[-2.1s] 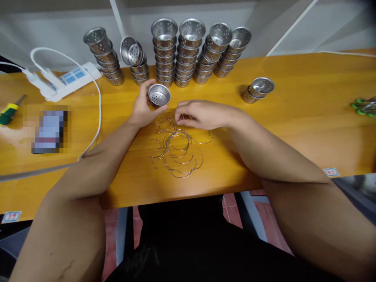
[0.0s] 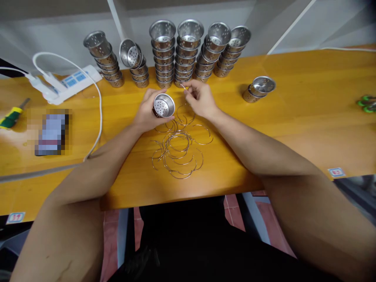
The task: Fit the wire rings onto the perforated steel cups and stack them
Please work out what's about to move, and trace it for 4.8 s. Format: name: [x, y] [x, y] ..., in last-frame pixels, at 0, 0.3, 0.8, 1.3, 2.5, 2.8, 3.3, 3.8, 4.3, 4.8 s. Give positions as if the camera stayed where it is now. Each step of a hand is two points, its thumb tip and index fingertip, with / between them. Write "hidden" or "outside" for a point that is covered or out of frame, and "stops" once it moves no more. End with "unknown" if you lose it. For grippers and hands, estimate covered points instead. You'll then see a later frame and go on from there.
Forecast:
thin curved wire ring: [181, 87] [173, 97] [176, 87] [168, 97] [173, 97] [173, 98] [168, 103] stops
left hand: [174, 123]/[165, 93] [172, 124]/[164, 95] [172, 119]/[162, 89] [171, 122]/[162, 92] [169, 123]/[165, 94] [170, 125]/[167, 96] [173, 129]/[167, 97] [168, 121]/[167, 100] stops
right hand: [177, 91]/[177, 88] [170, 101]/[167, 94] [173, 93]/[170, 88] [168, 103]/[166, 99] [171, 102]/[168, 99] [171, 102]/[168, 100] [171, 105]/[168, 103] [166, 104]/[168, 106] [166, 106]/[172, 105] [165, 108]/[171, 107]

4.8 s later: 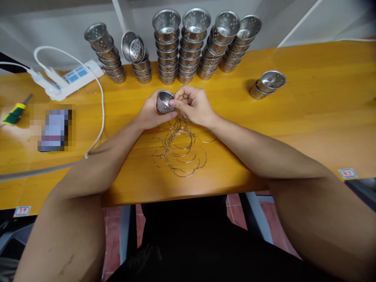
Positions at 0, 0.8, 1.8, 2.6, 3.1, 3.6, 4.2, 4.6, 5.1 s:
perforated steel cup: [166, 102] [164, 97] hidden hidden hidden [281, 73] stops
perforated steel cup: [133, 48] [133, 48] [133, 48] [133, 48] [133, 48] [133, 48] [132, 53] [131, 54] [142, 60]
left hand: [174, 119]/[170, 96] [174, 109]/[165, 87] [168, 115]/[163, 86] [168, 112]/[165, 88] [160, 97]/[155, 81] [149, 88]/[144, 73] [147, 88]/[140, 73] [149, 91]/[145, 73] [151, 84]/[140, 77]
right hand: [167, 104]/[174, 103] [167, 113]/[161, 102] unknown

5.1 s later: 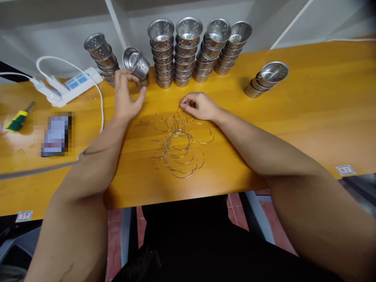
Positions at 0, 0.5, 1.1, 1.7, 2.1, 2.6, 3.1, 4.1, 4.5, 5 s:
perforated steel cup: [139, 67] [154, 94] [148, 93] [154, 98] [152, 95] [148, 96] [151, 96] [157, 102] [167, 109] [168, 110]
thin curved wire ring: hidden hidden [173, 131] [177, 119] [186, 96] [183, 94] [185, 91] [170, 103] stops
left hand: [149, 89]/[138, 82] [160, 100]/[149, 88] [150, 95]/[143, 83] [162, 113]/[151, 90] [155, 107]/[149, 87] [159, 106]/[146, 89] [156, 104]/[149, 90] [166, 119]/[159, 96] [175, 126]/[169, 101] [176, 129]/[170, 101]
right hand: [180, 107]/[182, 108] [177, 114]/[179, 111] [175, 132]/[175, 134] [174, 113]/[176, 114] [175, 95]/[179, 98] [178, 91]/[178, 92] [180, 88]/[183, 90] [171, 99]/[172, 102] [169, 101]/[172, 103] [169, 102]/[172, 103]

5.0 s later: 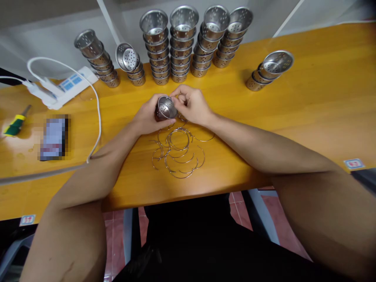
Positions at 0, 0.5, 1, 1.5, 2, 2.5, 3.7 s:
perforated steel cup: [166, 108] [160, 107] [159, 105] [162, 108] [162, 108] [161, 108] [157, 102]
thin curved wire ring: [170, 103] [164, 106] [164, 104] [164, 107] [164, 107] [164, 107] [159, 102]
left hand: [174, 127]/[168, 99] [172, 117]/[165, 103] [170, 119]/[165, 106] [175, 123]/[167, 107] [175, 125]/[167, 109] [174, 125]/[167, 108] [171, 118]/[160, 94]
right hand: [166, 100]/[170, 101] [165, 104]/[166, 106] [166, 114]/[171, 108] [167, 116]/[173, 109] [166, 116]/[174, 109] [166, 117]/[173, 110] [167, 110]/[165, 101]

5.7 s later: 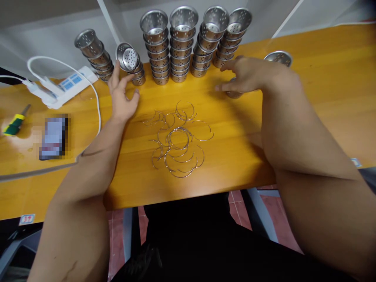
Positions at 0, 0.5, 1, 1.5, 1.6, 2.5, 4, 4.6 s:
perforated steel cup: [128, 58] [126, 58] [126, 58] [123, 64] [122, 65] [117, 61] [152, 86] [144, 87]
left hand: [144, 90]/[133, 78] [153, 97]/[143, 84] [149, 99]/[141, 82] [148, 102]/[142, 81] [147, 101]/[142, 82] [149, 95]/[138, 81] [165, 101]/[153, 96] [149, 90]/[149, 89]
right hand: [217, 90]/[221, 70] [208, 94]/[207, 81] unknown

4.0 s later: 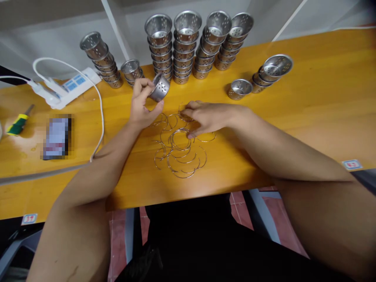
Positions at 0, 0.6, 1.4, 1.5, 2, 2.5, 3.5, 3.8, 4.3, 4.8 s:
perforated steel cup: [159, 88] [151, 88] [156, 96] [155, 96] [155, 98] [154, 98] [165, 105] [166, 105] [160, 105] [163, 105]
thin curved wire ring: hidden [174, 128] [184, 111] [182, 108] [182, 95] [175, 94] [173, 98] [172, 99] [166, 104] [167, 104]
left hand: [169, 102]/[156, 97] [154, 91]/[153, 90] [164, 110]/[152, 88] [163, 110]/[151, 89] [166, 109]/[156, 89] [168, 107]/[154, 89] [178, 117]/[165, 97] [178, 119]/[166, 97] [175, 112]/[165, 104] [176, 120]/[168, 100]
right hand: [185, 137]/[178, 123] [177, 129]/[178, 131] [176, 108]/[182, 105] [174, 100]/[179, 103] [173, 98]/[176, 95] [173, 95]/[180, 96] [168, 101]/[171, 102] [169, 102]/[171, 101] [164, 104]/[170, 103] [162, 105]/[174, 104]

